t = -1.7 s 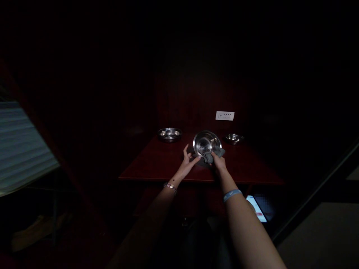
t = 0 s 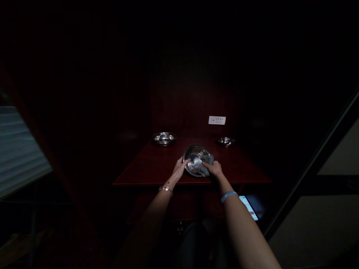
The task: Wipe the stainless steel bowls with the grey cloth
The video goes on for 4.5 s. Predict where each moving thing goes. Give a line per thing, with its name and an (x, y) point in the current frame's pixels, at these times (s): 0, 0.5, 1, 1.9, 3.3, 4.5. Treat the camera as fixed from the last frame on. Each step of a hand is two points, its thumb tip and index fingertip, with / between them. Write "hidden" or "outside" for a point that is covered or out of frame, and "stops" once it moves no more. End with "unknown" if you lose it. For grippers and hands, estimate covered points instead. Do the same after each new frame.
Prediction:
grey cloth: (206, 164) (207, 160) (205, 161) (226, 148) (190, 158) (189, 158)
left hand: (190, 159)/(191, 156) (194, 161)/(188, 150) (187, 159)/(186, 151) (183, 155)/(185, 153) stops
right hand: (203, 164)/(206, 166) (205, 158)/(207, 161) (203, 159)/(205, 162) (227, 151)/(228, 150) (192, 164)/(187, 158) (196, 163)/(189, 155)

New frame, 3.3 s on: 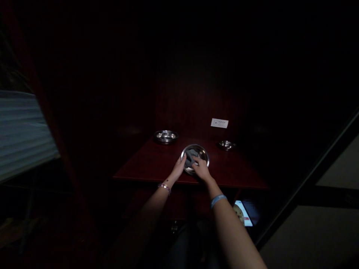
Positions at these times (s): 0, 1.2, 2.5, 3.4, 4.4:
grey cloth: (191, 158) (190, 158) (189, 162) (189, 157) (217, 145)
right hand: (193, 164)/(188, 158) (197, 163)/(191, 155) (193, 166)/(189, 163) (193, 162)/(189, 156) (219, 153)/(215, 152)

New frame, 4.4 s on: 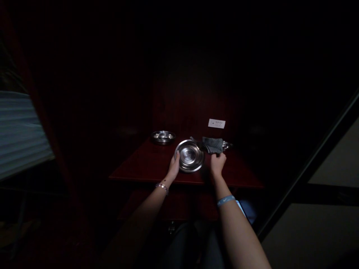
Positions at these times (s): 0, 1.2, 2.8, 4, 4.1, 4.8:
grey cloth: (213, 145) hidden (215, 144) (184, 153) (184, 156) (204, 148)

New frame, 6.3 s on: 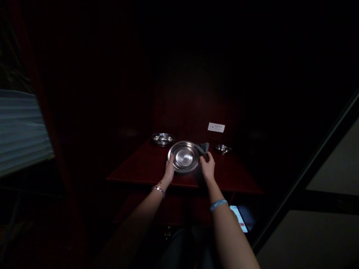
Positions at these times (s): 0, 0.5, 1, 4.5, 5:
stainless steel bowl: (183, 156) (184, 157) (187, 159) (191, 158) (191, 152)
grey cloth: (203, 149) (196, 154) (198, 159) (203, 161) (195, 164)
right hand: (201, 157)/(202, 153) (203, 156)/(200, 156) (199, 157)/(199, 157) (199, 160)/(200, 165) (193, 159)/(191, 165)

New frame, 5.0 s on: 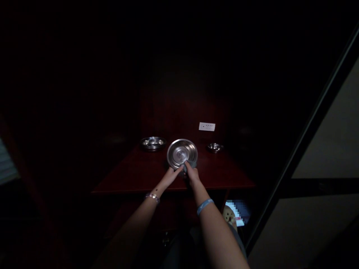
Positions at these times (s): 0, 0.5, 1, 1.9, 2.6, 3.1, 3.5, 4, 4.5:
stainless steel bowl: (182, 155) (186, 160) (180, 156) (190, 157) (185, 160) (191, 156) (182, 156) (188, 162) (179, 157)
grey cloth: (188, 167) (198, 163) (183, 169) (200, 164) (196, 163) (199, 164) (188, 167) (199, 163) (187, 168)
left hand: (183, 168)/(182, 160) (180, 170)/(181, 162) (177, 164)/(178, 160) (180, 164)/(171, 154) (179, 169)/(180, 163) (183, 168)/(176, 156) (177, 166)/(175, 159) (180, 167)/(178, 158) (176, 166)/(176, 163)
right hand: (185, 162)/(184, 168) (195, 162)/(197, 168) (181, 164)/(178, 169) (196, 160)/(198, 167) (192, 161)/(195, 166) (196, 161)/(197, 168) (186, 163)/(186, 167) (196, 162)/(200, 168) (184, 164)/(185, 169)

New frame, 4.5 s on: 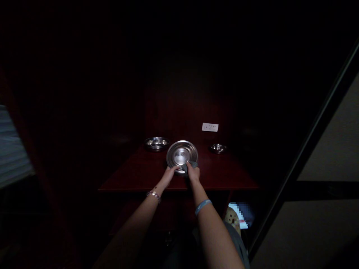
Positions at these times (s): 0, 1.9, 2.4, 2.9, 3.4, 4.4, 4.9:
stainless steel bowl: (182, 156) (188, 166) (188, 167) (189, 160) (184, 158) stops
grey cloth: (190, 167) (203, 156) (200, 160) (202, 158) (195, 161) (192, 162) (192, 167)
right hand: (187, 163)/(188, 168) (201, 156)/(205, 156) (196, 162)/(202, 162) (199, 158)/(201, 160) (193, 159)/(200, 160) (189, 161)/(194, 162) (187, 166)/(190, 165)

